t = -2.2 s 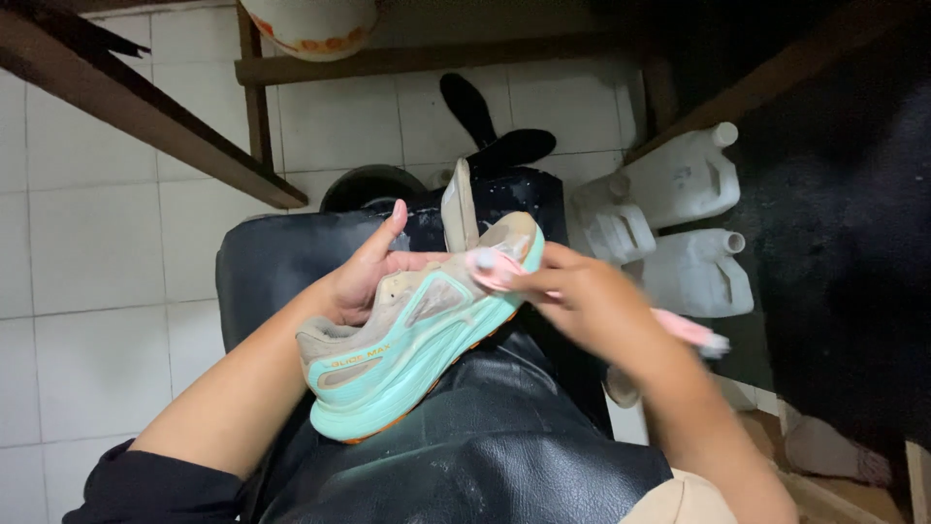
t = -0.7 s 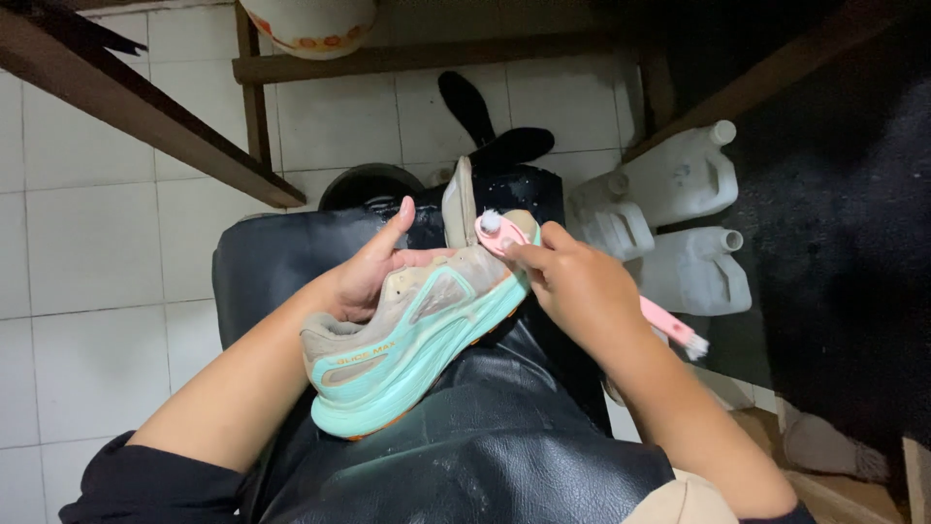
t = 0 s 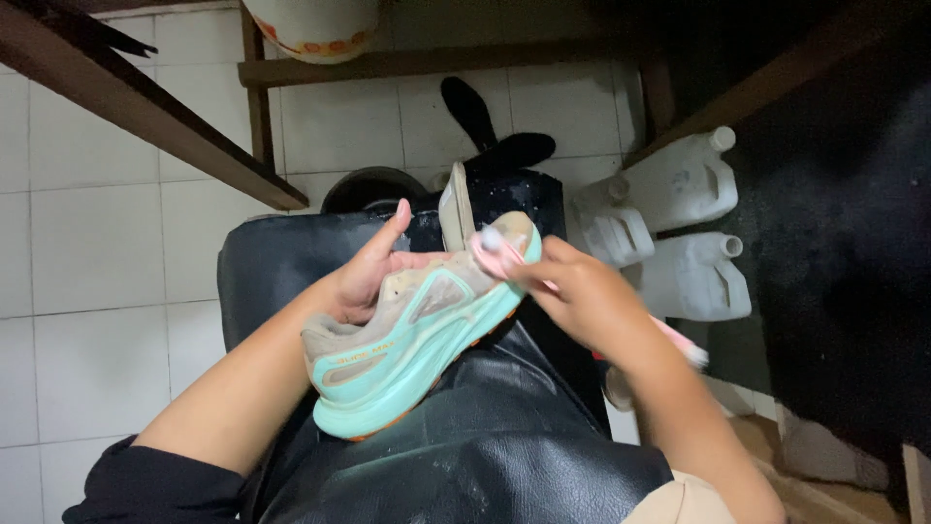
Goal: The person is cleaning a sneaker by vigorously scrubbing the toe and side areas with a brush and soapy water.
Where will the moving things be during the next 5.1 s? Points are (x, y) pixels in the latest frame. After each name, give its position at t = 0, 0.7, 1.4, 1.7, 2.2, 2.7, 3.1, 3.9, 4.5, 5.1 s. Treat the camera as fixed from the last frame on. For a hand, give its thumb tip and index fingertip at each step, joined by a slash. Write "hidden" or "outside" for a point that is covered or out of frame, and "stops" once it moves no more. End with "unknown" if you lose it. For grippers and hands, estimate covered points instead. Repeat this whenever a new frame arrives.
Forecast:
pink scrub brush: (579, 297) (597, 305) (590, 266) (566, 266) (592, 248) (594, 245) (593, 232) (542, 245) (548, 243) (576, 228)
right hand: (530, 289)/(513, 286) (544, 306)/(518, 301) (550, 285)/(532, 278) (521, 290)/(510, 289) (533, 268)/(534, 261) (522, 257)/(534, 251) (522, 251)/(540, 245) (479, 273)/(501, 258) (478, 276)/(502, 259) (507, 265)/(532, 248)

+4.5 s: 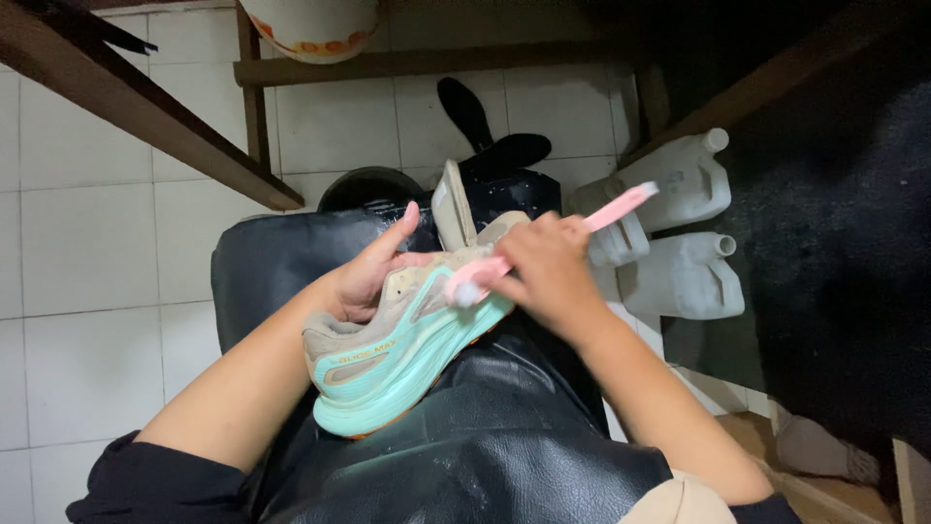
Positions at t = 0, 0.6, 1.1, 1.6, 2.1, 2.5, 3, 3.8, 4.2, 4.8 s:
pink scrub brush: (547, 245) (575, 230) (563, 230) (585, 215) (542, 238) (575, 218) (562, 230) (555, 236) (575, 227) (542, 238)
right hand: (478, 278)/(501, 260) (506, 266)/(531, 249) (493, 279)/(518, 258) (518, 245)/(538, 230) (476, 269)/(501, 255) (509, 245)/(533, 235) (484, 259)/(513, 247) (484, 275)/(512, 259) (513, 254)/(535, 243) (468, 266)/(497, 252)

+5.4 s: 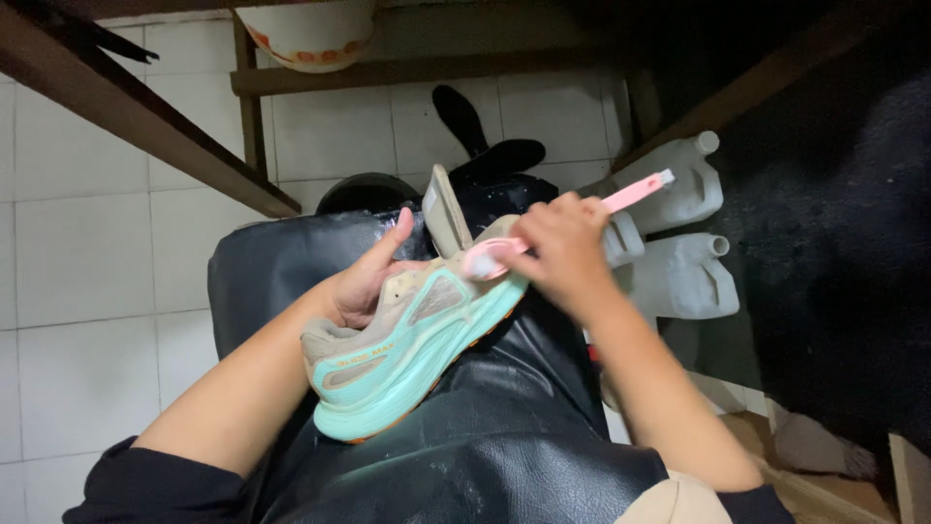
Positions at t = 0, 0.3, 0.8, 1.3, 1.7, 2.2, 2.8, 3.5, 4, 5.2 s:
pink scrub brush: (564, 226) (576, 217) (529, 243) (564, 221) (582, 215) (552, 235) (579, 209) (526, 239) (529, 224) (532, 232)
right hand: (491, 252)/(520, 243) (510, 241)/(535, 230) (457, 272)/(480, 254) (501, 249)/(528, 233) (519, 242)/(551, 227) (480, 278)/(505, 255) (501, 251)/(528, 233) (464, 280)/(491, 263) (462, 256)/(487, 241) (465, 265)/(493, 252)

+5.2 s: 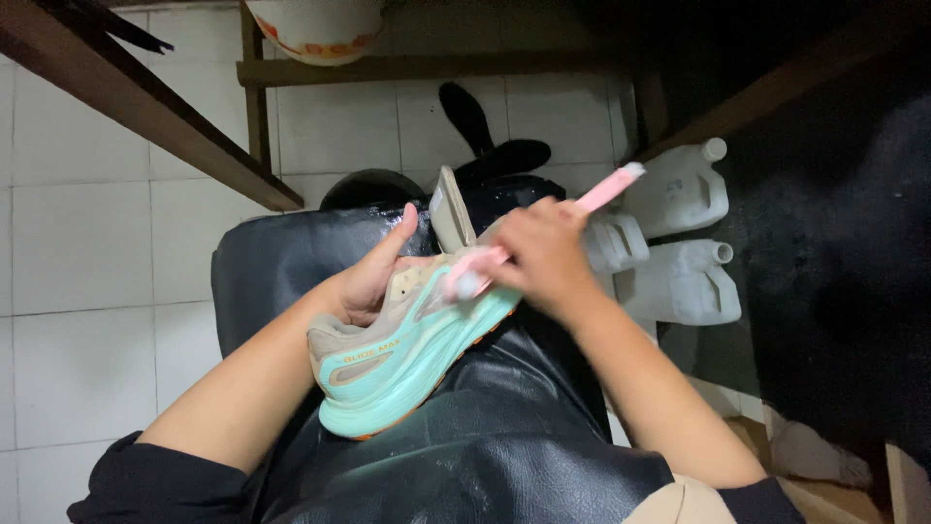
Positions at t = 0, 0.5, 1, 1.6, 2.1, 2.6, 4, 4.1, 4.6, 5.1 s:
pink scrub brush: (541, 233) (580, 212) (538, 242) (554, 233) (603, 195) (553, 231) (554, 227) (583, 213) (542, 239) (586, 207)
left hand: (414, 208)/(478, 272) (412, 208)/(476, 273) (414, 211)/(478, 275) (415, 208)/(479, 275) (416, 209)/(478, 277) (442, 252)/(463, 285) (421, 211)/(481, 280) (421, 218)/(476, 278) (444, 250)/(467, 289) (443, 248)/(470, 292)
right hand: (472, 264)/(501, 252) (507, 240)/(536, 227) (468, 288)/(493, 271) (479, 279)/(509, 263) (529, 230)/(560, 217) (485, 277)/(511, 257) (488, 256)/(515, 244) (516, 239)/(542, 228) (475, 276)/(505, 262) (520, 230)/(545, 222)

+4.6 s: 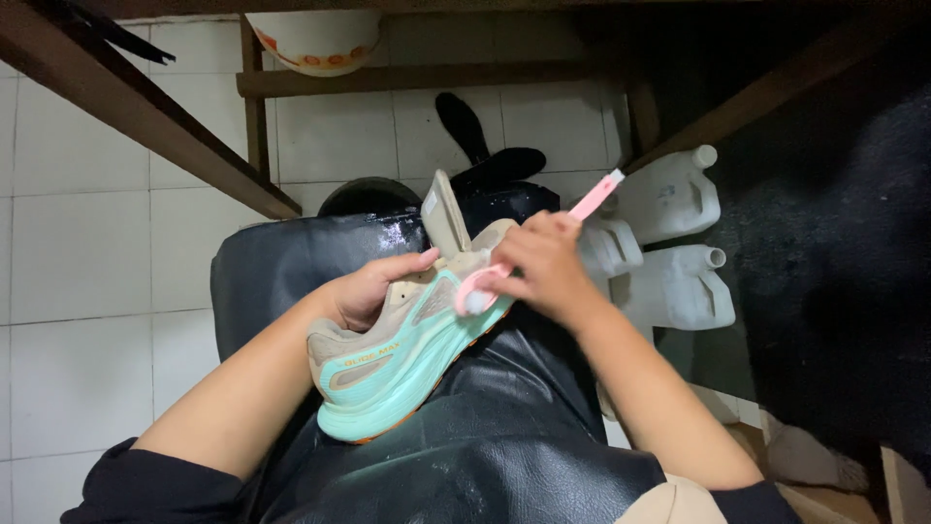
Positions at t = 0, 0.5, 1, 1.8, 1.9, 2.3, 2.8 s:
mint and beige sneaker: (416, 333) (417, 332) (415, 333) (423, 275) (425, 278) (414, 296) (405, 300)
pink scrub brush: (537, 245) (580, 213) (534, 243) (642, 219) (620, 230) (512, 288) (510, 281)
left hand: (440, 256)/(464, 294) (439, 253)/(466, 297) (430, 239)/(461, 287) (421, 307)/(464, 284) (429, 325)/(470, 300) (444, 319)/(438, 326) (393, 254)/(403, 314)
right hand: (471, 281)/(500, 268) (515, 236)/(539, 228) (466, 275)/(498, 262) (579, 218)/(595, 221) (552, 237)/(561, 221) (469, 318)/(451, 298) (465, 320)/(442, 298)

